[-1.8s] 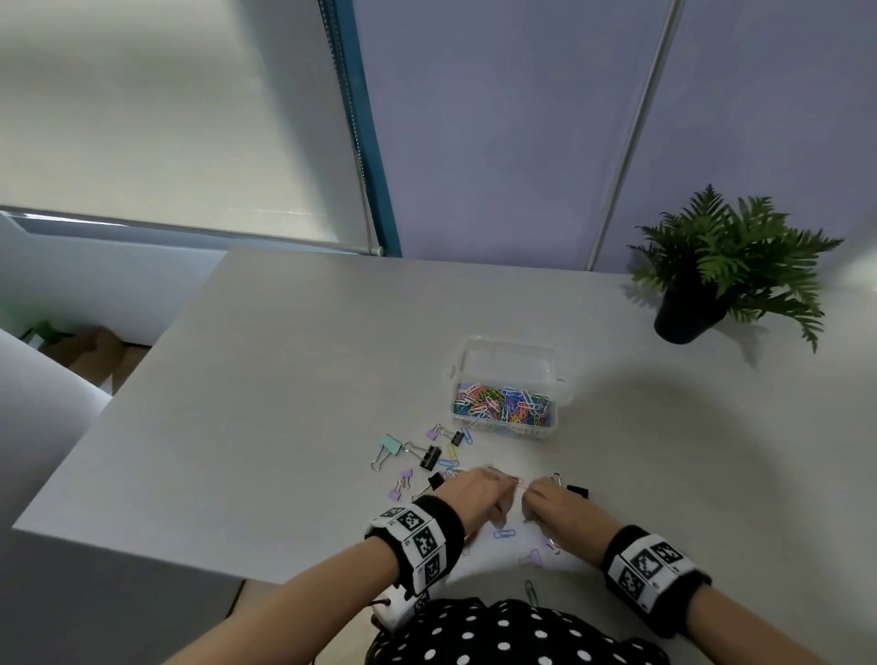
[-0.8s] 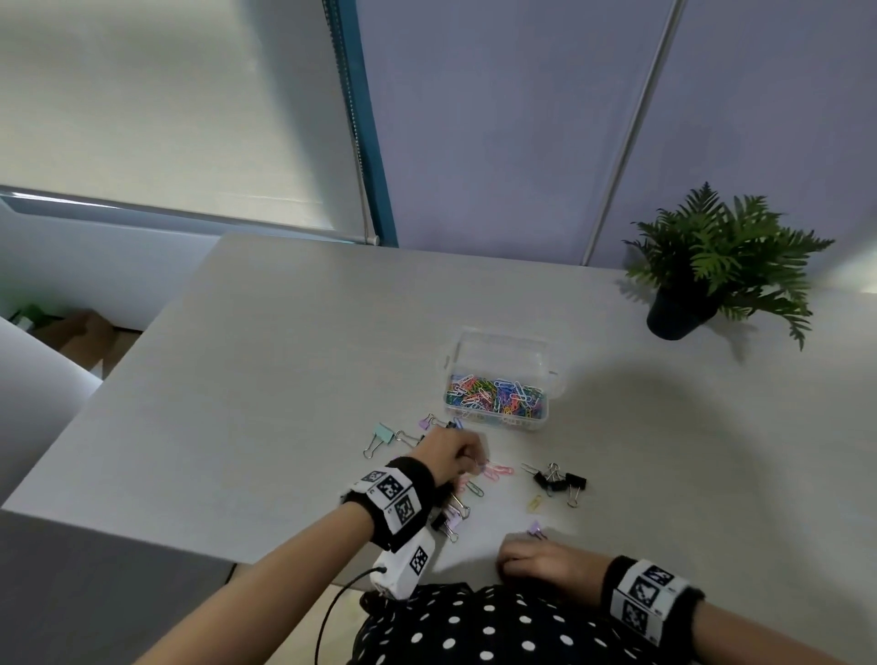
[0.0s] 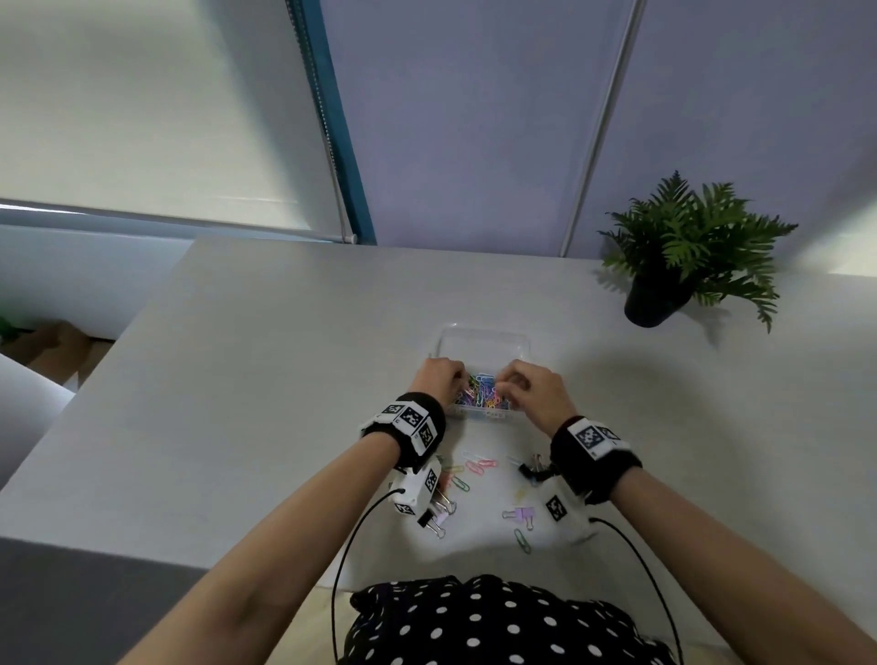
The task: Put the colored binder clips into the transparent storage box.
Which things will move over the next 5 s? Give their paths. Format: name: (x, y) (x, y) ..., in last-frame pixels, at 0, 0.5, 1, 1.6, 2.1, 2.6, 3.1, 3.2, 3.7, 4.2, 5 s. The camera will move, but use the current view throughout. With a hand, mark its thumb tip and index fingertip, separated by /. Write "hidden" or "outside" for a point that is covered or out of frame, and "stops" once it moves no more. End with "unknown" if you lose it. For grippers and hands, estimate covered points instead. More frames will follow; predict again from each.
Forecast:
left hand: (460, 379)/(462, 381) (472, 436)/(478, 431) (479, 461)/(476, 445) (474, 447)/(473, 441) (462, 384)/(471, 383) (462, 388)/(475, 386) (456, 464)/(455, 459) (458, 459)/(456, 458) (458, 469)/(467, 455) (431, 410)/(442, 413) (467, 363)/(466, 369)
right hand: (499, 388)/(496, 385) (512, 467)/(506, 442) (513, 479)/(508, 464) (522, 487)/(519, 475) (520, 433)/(514, 429) (519, 403)/(511, 402) (541, 479)/(536, 460) (544, 479)/(532, 460) (524, 488)/(533, 480) (521, 531)/(521, 525) (508, 379)/(499, 380)

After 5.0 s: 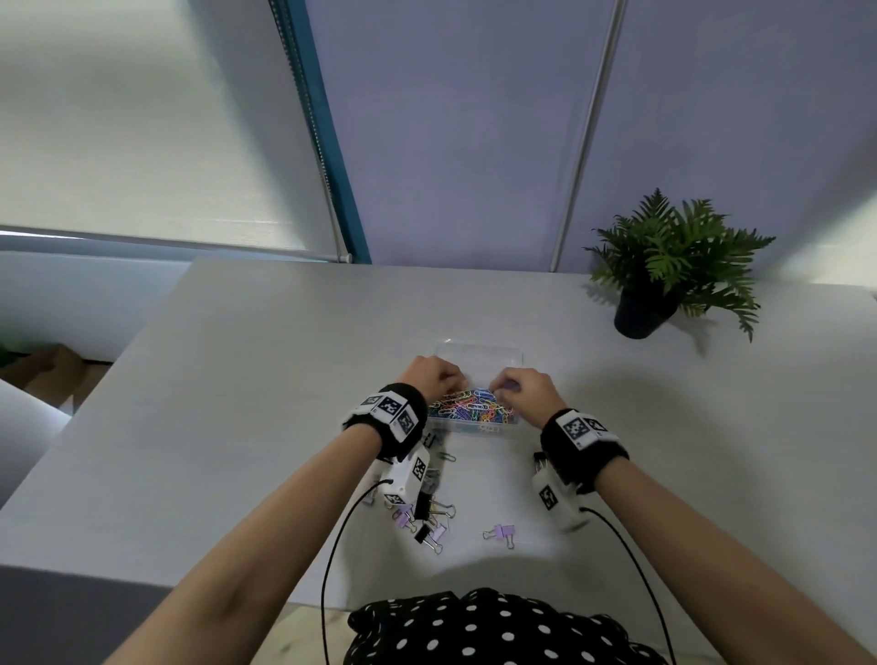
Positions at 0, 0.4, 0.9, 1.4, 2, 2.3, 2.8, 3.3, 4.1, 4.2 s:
left hand: (461, 378)/(461, 384) (409, 453)/(417, 449) (426, 455)/(428, 443) (418, 453)/(426, 449) (449, 382)/(447, 385) (438, 384)/(451, 377) (427, 465)/(432, 457) (438, 440)/(437, 426) (377, 432)/(392, 436) (387, 427)/(400, 431)
right hand: (501, 393)/(493, 394) (442, 454)/(433, 448) (439, 472)/(433, 455) (466, 468)/(460, 456) (485, 415)/(486, 411) (497, 397)/(495, 396) (494, 469)/(490, 469) (455, 464)/(452, 459) (491, 493)/(477, 477) (489, 480)/(475, 474)

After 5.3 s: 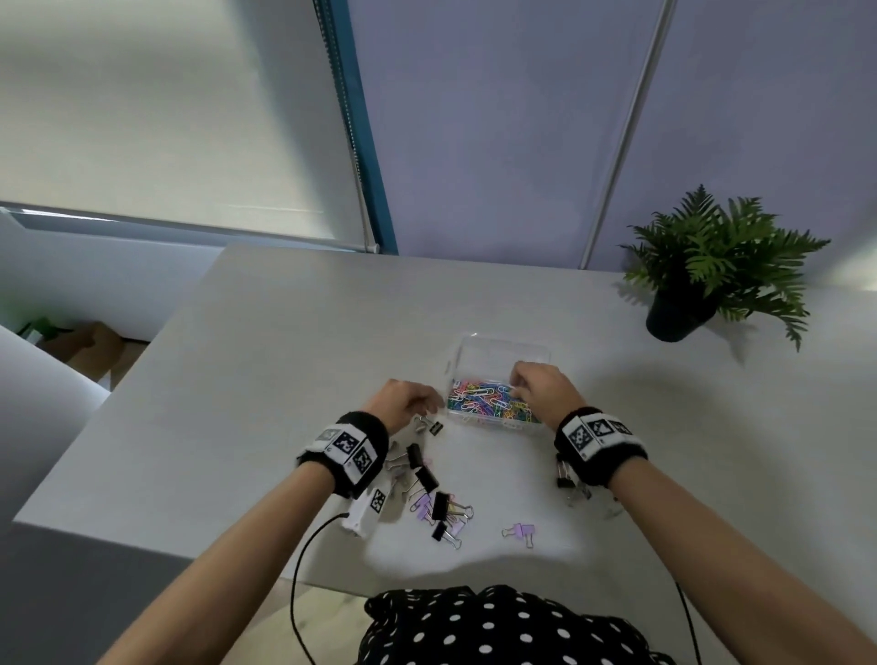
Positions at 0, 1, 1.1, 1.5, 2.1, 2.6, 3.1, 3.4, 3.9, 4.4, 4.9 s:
mint green binder clip: (384, 441) (384, 441) (384, 441) (384, 441) (384, 441) (384, 441) (384, 441) (384, 441) (392, 439) (399, 436) (407, 433)
large black binder clip: (426, 479) (438, 483) (436, 483) (416, 496) (411, 499) (411, 499) (411, 499) (411, 499) (411, 499) (411, 499) (420, 492)
small black binder clip: (564, 458) (564, 458) (564, 458) (564, 458) (564, 458) (564, 458) (564, 458) (564, 458) (564, 458) (564, 458) (540, 468)
left hand: (417, 401)/(438, 404) (432, 487)/(445, 470) (434, 477)/(440, 463) (414, 498)/(425, 484) (429, 441)/(425, 432) (370, 418)/(385, 413) (459, 499)/(460, 505) (446, 497)/(449, 503) (477, 399)/(484, 400) (390, 442)/(395, 391) (420, 528)/(415, 445)
right hand: (512, 391)/(516, 389) (476, 490)/(458, 481) (460, 499)/(442, 490) (473, 524)/(449, 498) (487, 510)/(480, 511) (475, 500)/(477, 501) (512, 552)/(467, 549) (541, 521)/(503, 528) (532, 406)/(524, 407) (588, 461)/(579, 436) (511, 551)/(499, 454)

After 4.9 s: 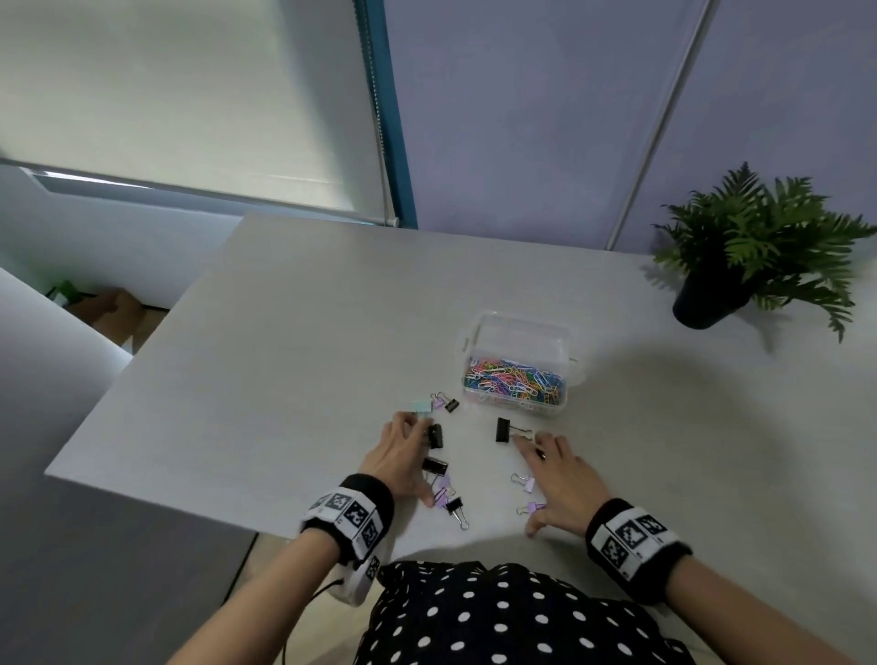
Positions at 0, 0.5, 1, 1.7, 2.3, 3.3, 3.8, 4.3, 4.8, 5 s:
mint green binder clip: (422, 409) (431, 409) (431, 409) (431, 409) (427, 415) (494, 355) stops
large black binder clip: (434, 436) (474, 455) (469, 346) (516, 356) stops
large black binder clip: (504, 431) (521, 445) (518, 435) (540, 327) (526, 347) stops
large black binder clip: (434, 466) (479, 474) (471, 473) (471, 473) (475, 470) (546, 372) stops
small black binder clip: (451, 404) (451, 404) (451, 404) (451, 404) (451, 404) (451, 404) (451, 411) (448, 442) (439, 444) (439, 446)
small black binder clip: (596, 456) (596, 456) (596, 456) (596, 456) (596, 456) (596, 456) (571, 461) (564, 464) (577, 481) (580, 474)
small black binder clip: (557, 449) (531, 459) (522, 469) stops
purple binder clip: (443, 494) hidden hidden (459, 466) stops
left hand: (433, 502)/(430, 421) (480, 480)/(473, 439) (490, 342)/(476, 363) (427, 356)/(443, 348) (429, 414)/(420, 398) (467, 382)/(453, 335) (468, 481)/(455, 408) (450, 468)/(448, 431) (436, 455)/(440, 440) (434, 454)/(436, 435)
right hand: (522, 529)/(514, 434) (533, 458)/(536, 437) (510, 443)/(513, 436) (543, 336)/(547, 313) (479, 467)/(468, 452) (583, 404)/(578, 394) (547, 496)/(553, 463) (542, 473)/(552, 458) (553, 492)/(556, 481) (558, 496)/(563, 483)

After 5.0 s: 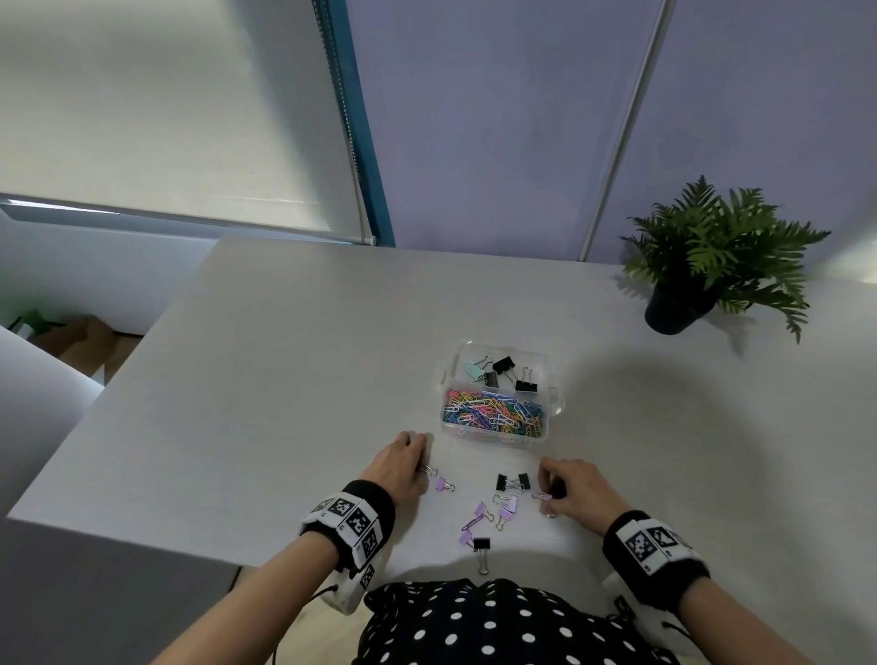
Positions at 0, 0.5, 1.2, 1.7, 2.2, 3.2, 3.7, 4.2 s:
small black binder clip: (423, 463) (424, 445) (426, 418) hidden hidden hidden hidden hidden
small black binder clip: (556, 488) (535, 342) hidden hidden hidden hidden hidden hidden
small black binder clip: (502, 483) (502, 483) (502, 483) (516, 462) hidden hidden hidden hidden
purple binder clip: (443, 484) (443, 484) (443, 484) (443, 484) (443, 484) (453, 490) (446, 458) (483, 351)
left hand: (419, 472)/(420, 452) (423, 462)/(432, 449) (427, 426)/(436, 411) (479, 347)/(488, 336) (412, 477)/(410, 451) (449, 489)/(456, 481) (447, 468)/(448, 455) (489, 361)/(482, 351)
right hand: (544, 508)/(548, 494) (520, 350)/(523, 343) (518, 485)/(496, 474) (520, 473)/(512, 464) (522, 360)/(508, 340) (503, 439)/(497, 434) (506, 522)/(496, 507) (520, 523)/(510, 508)

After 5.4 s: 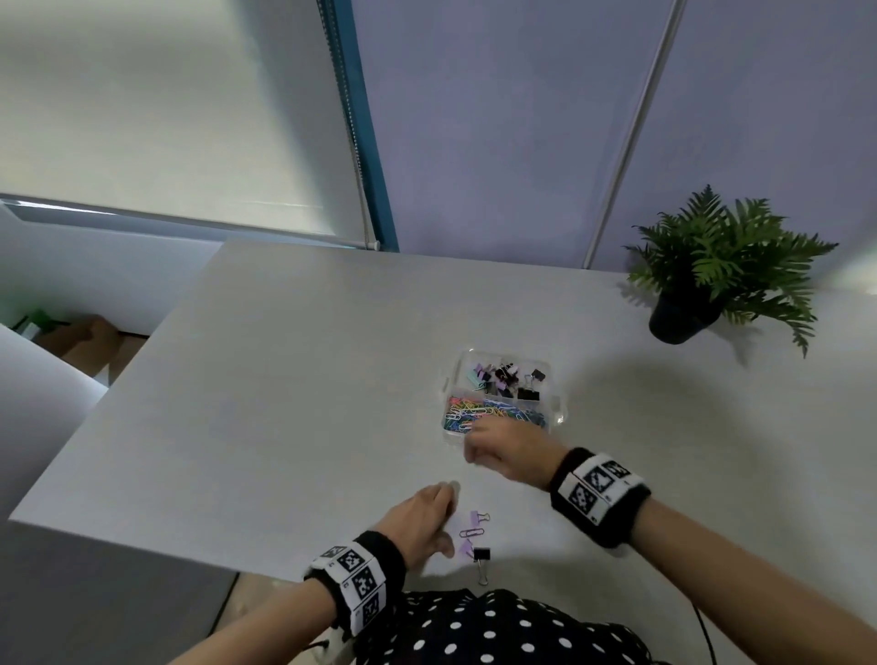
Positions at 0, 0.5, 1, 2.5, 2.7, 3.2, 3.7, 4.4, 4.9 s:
transparent storage box: (499, 398) (499, 398) (499, 398) (499, 398) (503, 401) (500, 413) (482, 453) stops
small black binder clip: (482, 555) (482, 555) (480, 536) (483, 544) (484, 553) (545, 549) (499, 471) hidden hidden
purple binder clip: (467, 546) (475, 521) (524, 373) hidden hidden hidden hidden hidden hidden
left hand: (454, 548)/(446, 512) (471, 560)/(487, 487) (466, 530)/(471, 519) (489, 413)/(480, 400) (472, 399)/(450, 368) (451, 411)/(439, 390) (433, 458)/(430, 434) (453, 477)/(464, 461) (464, 442)/(461, 431)
right hand: (474, 454)/(476, 457) (497, 545)/(494, 542) (530, 375)/(523, 371) (481, 548)/(466, 536) (490, 542)/(478, 545) (539, 550)/(538, 544) (509, 467)/(500, 470) (513, 536)/(505, 492) (515, 469)/(511, 464)

